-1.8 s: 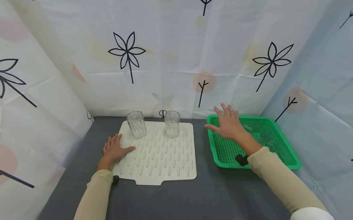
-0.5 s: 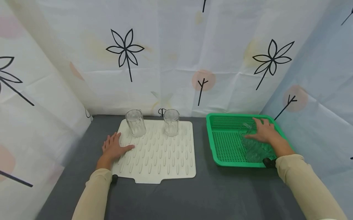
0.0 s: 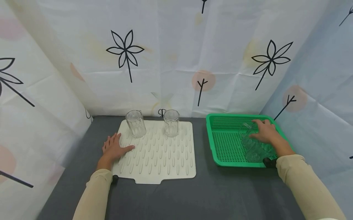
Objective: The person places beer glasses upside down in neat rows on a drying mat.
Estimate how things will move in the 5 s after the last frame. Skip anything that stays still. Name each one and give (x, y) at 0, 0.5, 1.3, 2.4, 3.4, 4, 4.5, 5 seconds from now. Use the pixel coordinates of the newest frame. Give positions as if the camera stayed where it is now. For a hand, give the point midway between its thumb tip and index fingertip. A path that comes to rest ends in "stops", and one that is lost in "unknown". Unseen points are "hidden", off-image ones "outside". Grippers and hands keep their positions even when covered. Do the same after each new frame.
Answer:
clear glass beer mug: (252, 134) (252, 129) (249, 116) (227, 114) (202, 122) (187, 127) (174, 132) (159, 139)
right hand: (252, 128) (252, 122) (253, 110) (238, 109) (212, 119) (197, 124) (184, 130) (170, 137)

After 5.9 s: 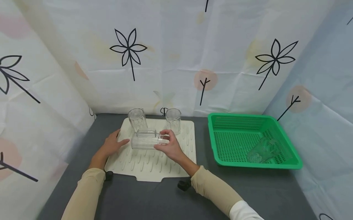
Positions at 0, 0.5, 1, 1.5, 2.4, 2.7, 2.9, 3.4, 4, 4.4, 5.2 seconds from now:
clear glass beer mug: (148, 141) (145, 141) (144, 141) (143, 139) (143, 142) (142, 143) (142, 143) (137, 142) (135, 142) (131, 144) (130, 146)
left hand: (122, 135) (123, 129) (134, 135) (137, 137) (139, 139) (140, 140) (140, 140) (132, 138) (119, 135) (118, 137) (118, 138)
right hand: (156, 139) (154, 140) (153, 140) (152, 140) (149, 135) (147, 138) (147, 140) (148, 143) (147, 146) (143, 148) (141, 151)

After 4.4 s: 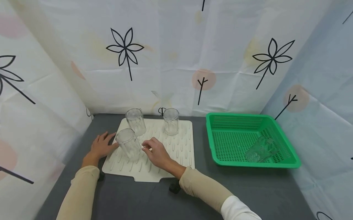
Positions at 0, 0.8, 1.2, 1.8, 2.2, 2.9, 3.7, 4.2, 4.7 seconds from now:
right hand: (141, 148) (138, 152) (138, 152) (142, 144) (151, 137) (174, 127) (216, 119) (237, 123) (250, 130)

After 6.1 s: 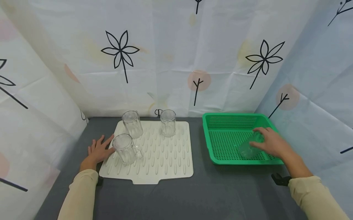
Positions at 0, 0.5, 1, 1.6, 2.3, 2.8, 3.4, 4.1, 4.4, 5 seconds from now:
clear glass beer mug: (252, 145) (247, 130) (241, 121) (233, 121) (216, 123) (201, 128) (189, 131) (177, 135) (174, 137) (172, 139)
right hand: (251, 137) (252, 124) (254, 118) (245, 117) (227, 121) (211, 125) (199, 127) (187, 132) (184, 134) (182, 135)

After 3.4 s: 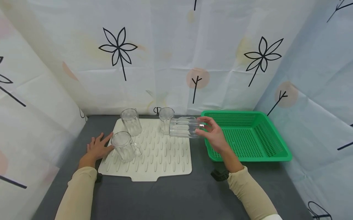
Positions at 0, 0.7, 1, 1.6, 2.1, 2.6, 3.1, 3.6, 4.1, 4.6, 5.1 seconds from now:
clear glass beer mug: (187, 128) (175, 133) (172, 135) (170, 136) (168, 136) (166, 138) stops
right hand: (197, 125) (186, 129) (183, 131) (180, 133) (179, 133) (178, 135) (176, 135) (174, 138) (170, 143) (166, 147) (166, 145)

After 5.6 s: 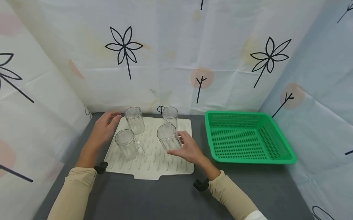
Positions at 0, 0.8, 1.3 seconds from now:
left hand: (117, 115) (112, 135) (114, 140)

